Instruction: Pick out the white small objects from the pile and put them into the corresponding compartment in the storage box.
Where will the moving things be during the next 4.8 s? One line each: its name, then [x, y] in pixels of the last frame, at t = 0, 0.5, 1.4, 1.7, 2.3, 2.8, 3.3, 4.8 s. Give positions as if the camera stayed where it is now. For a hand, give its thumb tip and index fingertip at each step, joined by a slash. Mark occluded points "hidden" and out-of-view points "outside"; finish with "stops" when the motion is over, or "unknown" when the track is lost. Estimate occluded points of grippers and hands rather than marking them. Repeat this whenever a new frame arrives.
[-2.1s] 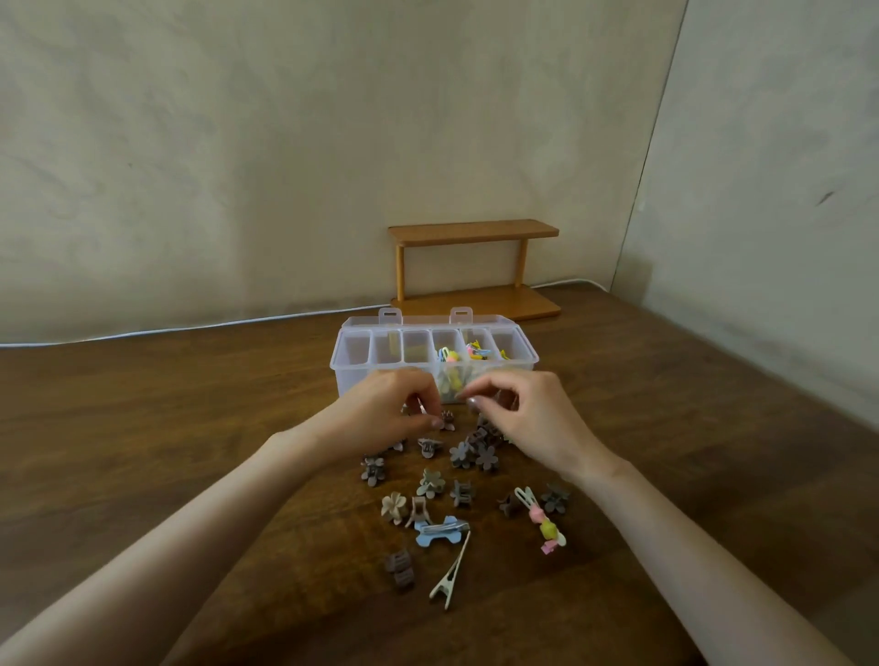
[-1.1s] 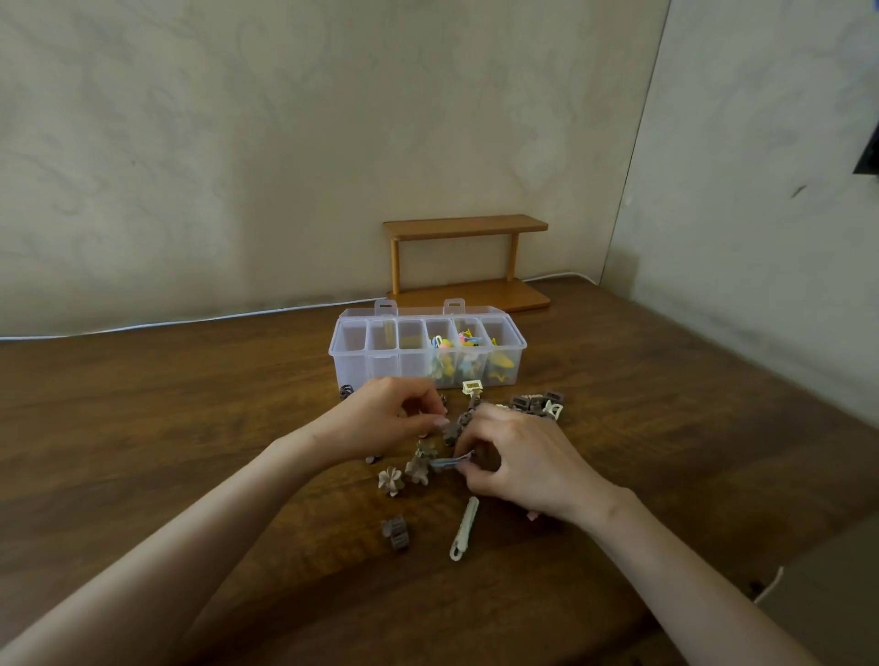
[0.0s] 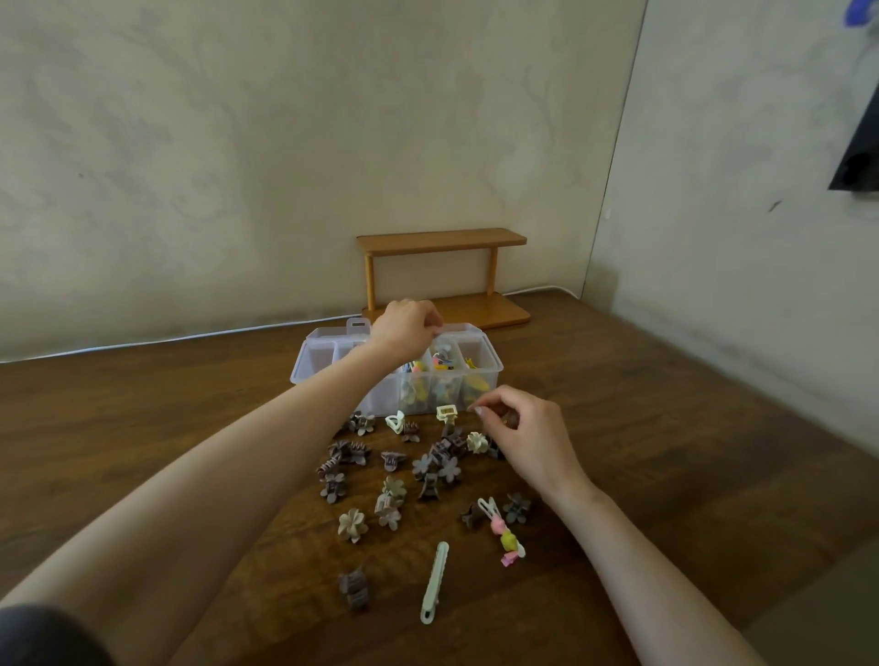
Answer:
light blue hair clip: [437, 381] [444, 361] stops
long pale green hair clip: [434, 582] [434, 582] [434, 582] [434, 586] [440, 455] [412, 352] [412, 362] hidden
white hair clip with pink and yellow beads: [501, 529] [501, 529] [501, 529] [501, 529] [501, 529] [501, 529] [501, 529] [420, 391]
left hand: [436, 325]/[441, 326] [410, 337]/[449, 342] [433, 364]/[450, 353] [409, 428]/[431, 416] [379, 438]/[397, 423] [346, 428]/[363, 417] [364, 437]/[382, 425] [421, 381]/[412, 379]
right hand: [478, 407]/[469, 405] [474, 410]/[464, 407] [461, 423]/[453, 416] [425, 546]/[402, 535] [424, 440]/[423, 425] [413, 325]/[409, 327] [437, 338]/[427, 336] [480, 476]/[486, 459]

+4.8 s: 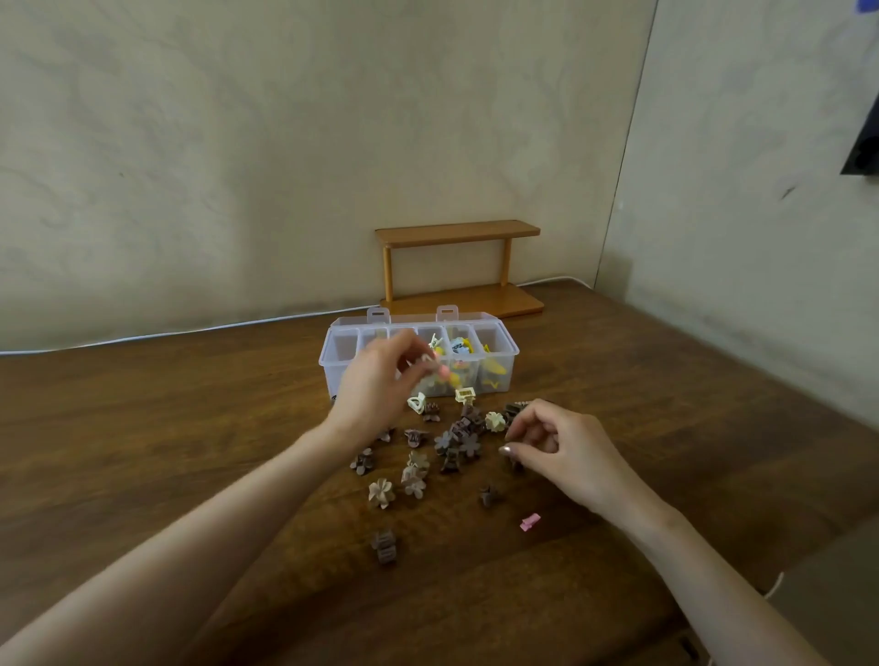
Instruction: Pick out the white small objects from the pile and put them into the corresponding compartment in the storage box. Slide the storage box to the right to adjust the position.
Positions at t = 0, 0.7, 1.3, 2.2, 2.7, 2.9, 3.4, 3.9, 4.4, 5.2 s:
clear plastic storage box: [419, 357] [419, 357] [419, 357] [419, 357] [419, 357] [419, 357] [419, 357] [419, 357] [426, 357] [466, 351]
white hair clip with pink and yellow beads: [442, 371] [434, 344] stops
small pink hair clip: [530, 522] [530, 522] [530, 522] [531, 520] [466, 345] hidden hidden hidden hidden hidden
left hand: [442, 362]/[434, 360] [411, 309]/[429, 317] [411, 329]/[445, 327] [550, 512]/[540, 492] [472, 344]/[464, 341] [464, 317]/[462, 313] [440, 325]/[444, 321] [403, 353]/[404, 347] [365, 341]/[350, 328] [392, 351]/[386, 342]
right hand: [499, 450]/[504, 435] [511, 430]/[510, 428] [512, 434]/[510, 430] [528, 430]/[525, 429] [536, 424]/[531, 421] [533, 425]/[529, 423] [536, 423]/[532, 422] [499, 370]/[497, 370] [483, 379]/[479, 368] [479, 379]/[472, 373]

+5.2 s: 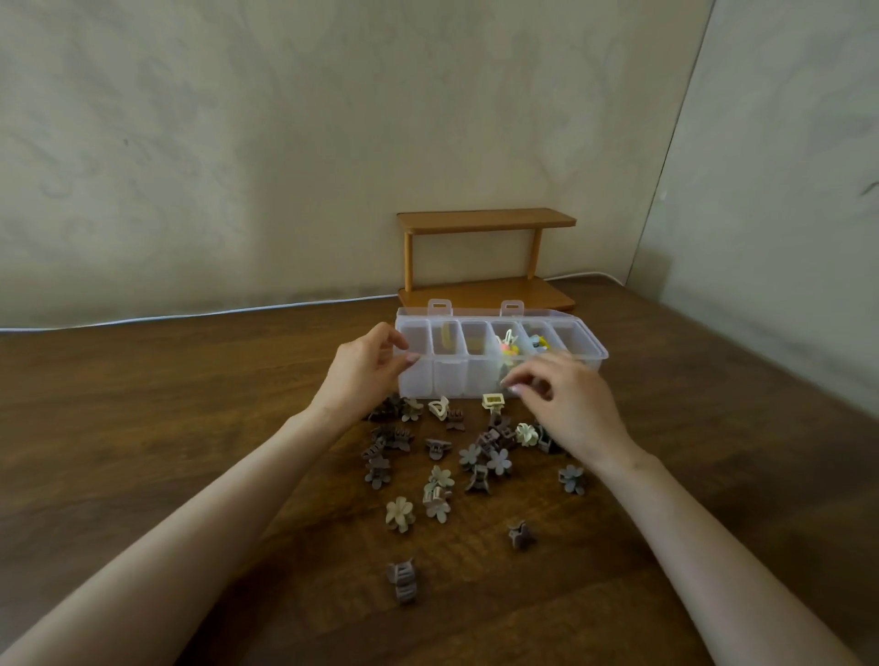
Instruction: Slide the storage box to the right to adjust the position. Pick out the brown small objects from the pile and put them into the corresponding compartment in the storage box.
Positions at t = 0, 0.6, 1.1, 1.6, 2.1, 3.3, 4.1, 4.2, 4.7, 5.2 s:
cream square claw clip: [493, 401] [503, 366] [474, 352] stops
dark brown square claw clip: [496, 419] [496, 419] [496, 419] [498, 418] [491, 379] hidden hidden hidden hidden hidden
brown square claw clip: [504, 434] [504, 434] [504, 434] [504, 434] [504, 434] [505, 436] [493, 344] hidden hidden hidden
taupe square claw clip: [488, 439] [488, 439] [488, 439] [488, 439] [488, 439] [488, 439] [483, 435] [481, 432] [468, 379] [484, 363]
left hand: [414, 350]/[408, 339] [418, 353]/[402, 321] [422, 365]/[425, 336] [420, 365]/[425, 342] [421, 360]/[426, 340] [446, 368]/[454, 359] [484, 440]/[494, 424] [481, 435]/[491, 418] [466, 392]/[474, 364] [442, 372]/[452, 358]
right hand: [510, 386]/[503, 378] [513, 365]/[511, 360] [496, 331]/[490, 317] [486, 412]/[508, 410] [496, 372]/[502, 378] [508, 444]/[484, 424] [498, 336]/[493, 314] [496, 334]/[490, 308] [484, 363]/[472, 355] [491, 354]/[491, 351]

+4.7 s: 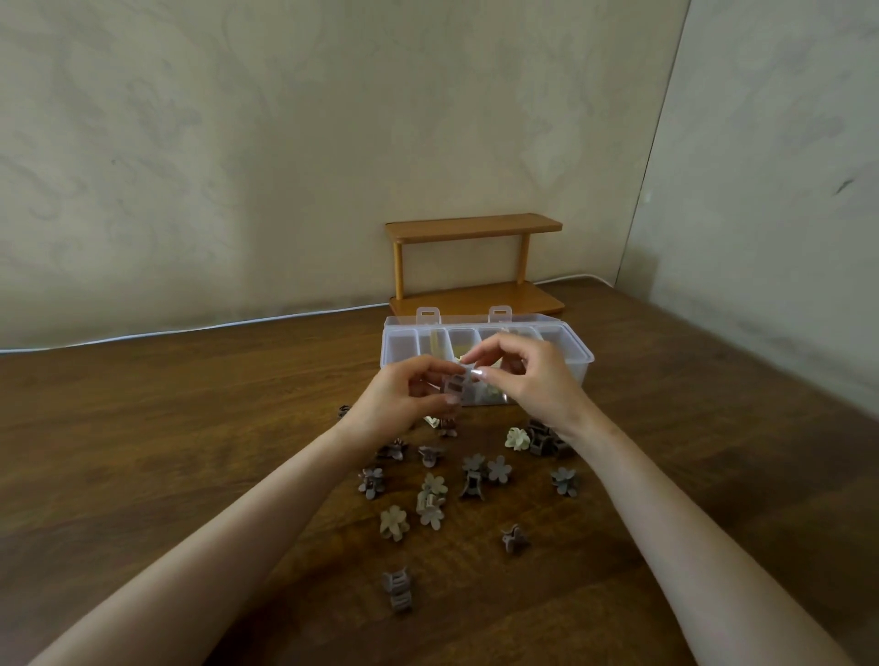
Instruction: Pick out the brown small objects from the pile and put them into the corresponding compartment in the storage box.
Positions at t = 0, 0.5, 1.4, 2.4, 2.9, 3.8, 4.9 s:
taupe square claw clip: [459, 386] [474, 370] hidden hidden hidden hidden hidden
dark brown claw clip: hidden hidden hidden [549, 426] [549, 426] [534, 431] [481, 353]
left hand: [457, 399]/[464, 371] [433, 380]/[443, 366] [439, 399]/[448, 389] [514, 420]/[515, 410] [507, 426]/[528, 401] [451, 346]/[462, 326] [481, 359]/[481, 342]
right hand: [473, 369]/[462, 362] [481, 360]/[480, 358] [500, 346]/[491, 337] [548, 381]/[540, 378] [551, 409]/[548, 406] [518, 421]/[513, 414] [520, 395]/[516, 374]

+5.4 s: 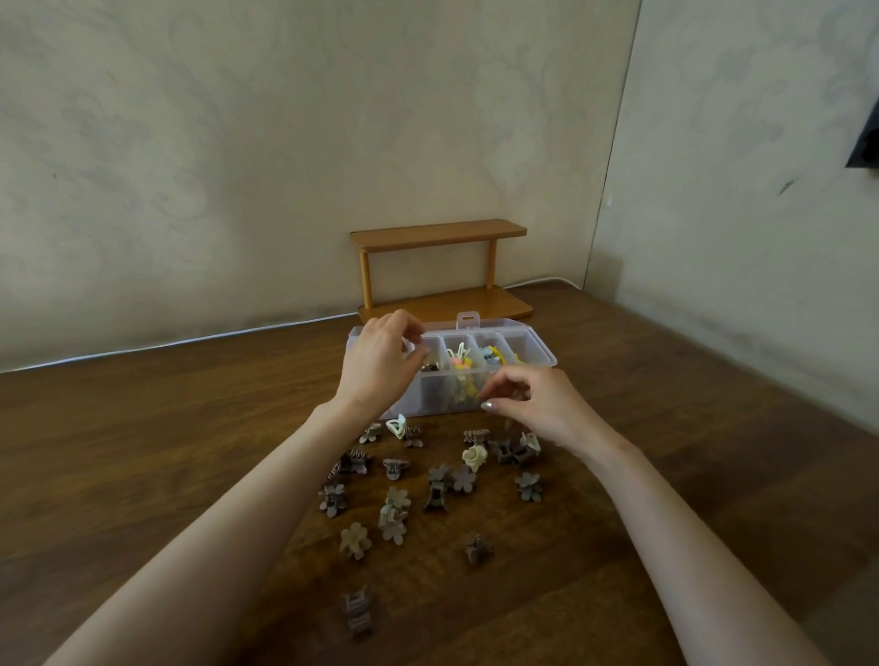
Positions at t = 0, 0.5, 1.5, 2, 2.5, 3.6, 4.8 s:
brown square claw clip: [503, 452] [506, 449] [470, 397] [422, 354] [428, 364] stops
gray-brown claw clip: [357, 612] [357, 612] [357, 612] [357, 612] [357, 612] [357, 612] [398, 465]
left hand: [426, 344]/[422, 329] [459, 410]/[461, 400] [477, 416]/[470, 383] [431, 361]/[418, 342] [383, 347]/[380, 332] [312, 435]/[321, 426] [359, 443]/[362, 436]
right hand: [484, 405]/[478, 396] [506, 472]/[485, 436] [486, 395]/[468, 375] [490, 384]/[479, 369] [482, 390]/[472, 379] [401, 415]/[390, 417] [393, 480]/[390, 462]

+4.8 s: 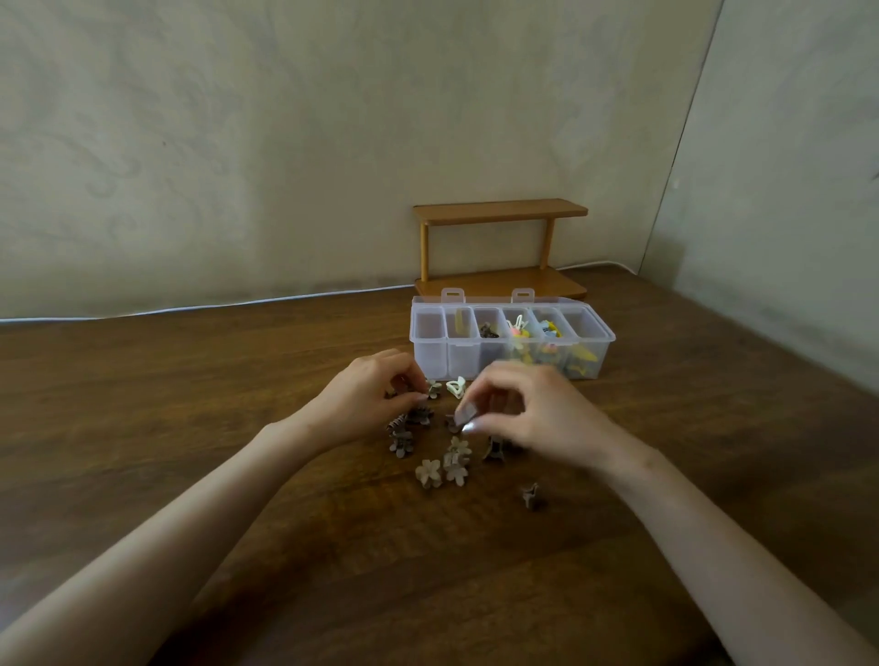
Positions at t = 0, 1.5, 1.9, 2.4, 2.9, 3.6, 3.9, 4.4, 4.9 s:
gray-brown claw clip: [464, 416] [494, 404] stops
white triangular claw clip: [456, 387] [456, 387] [456, 387] [456, 387] [456, 387] [467, 332] [459, 357] stops
small brown toothed claw clip: [473, 399] [473, 399] [473, 399] [473, 399] [473, 399] [473, 399] [473, 399] [472, 406] [476, 317]
left hand: [425, 396]/[428, 390] [461, 432]/[473, 419] [463, 435]/[475, 410] [423, 385]/[434, 376] [411, 381]/[421, 369] [401, 377]/[410, 361] [403, 380]/[411, 363] [408, 385]/[419, 369] [413, 386]/[425, 373]
right hand: [461, 427]/[458, 412] [537, 408]/[534, 400] [489, 404]/[488, 389] [486, 388]/[486, 390] [469, 377]/[475, 377] [474, 320]/[477, 326] [473, 305]/[477, 306] [472, 409]/[457, 399] [474, 314]/[471, 308]

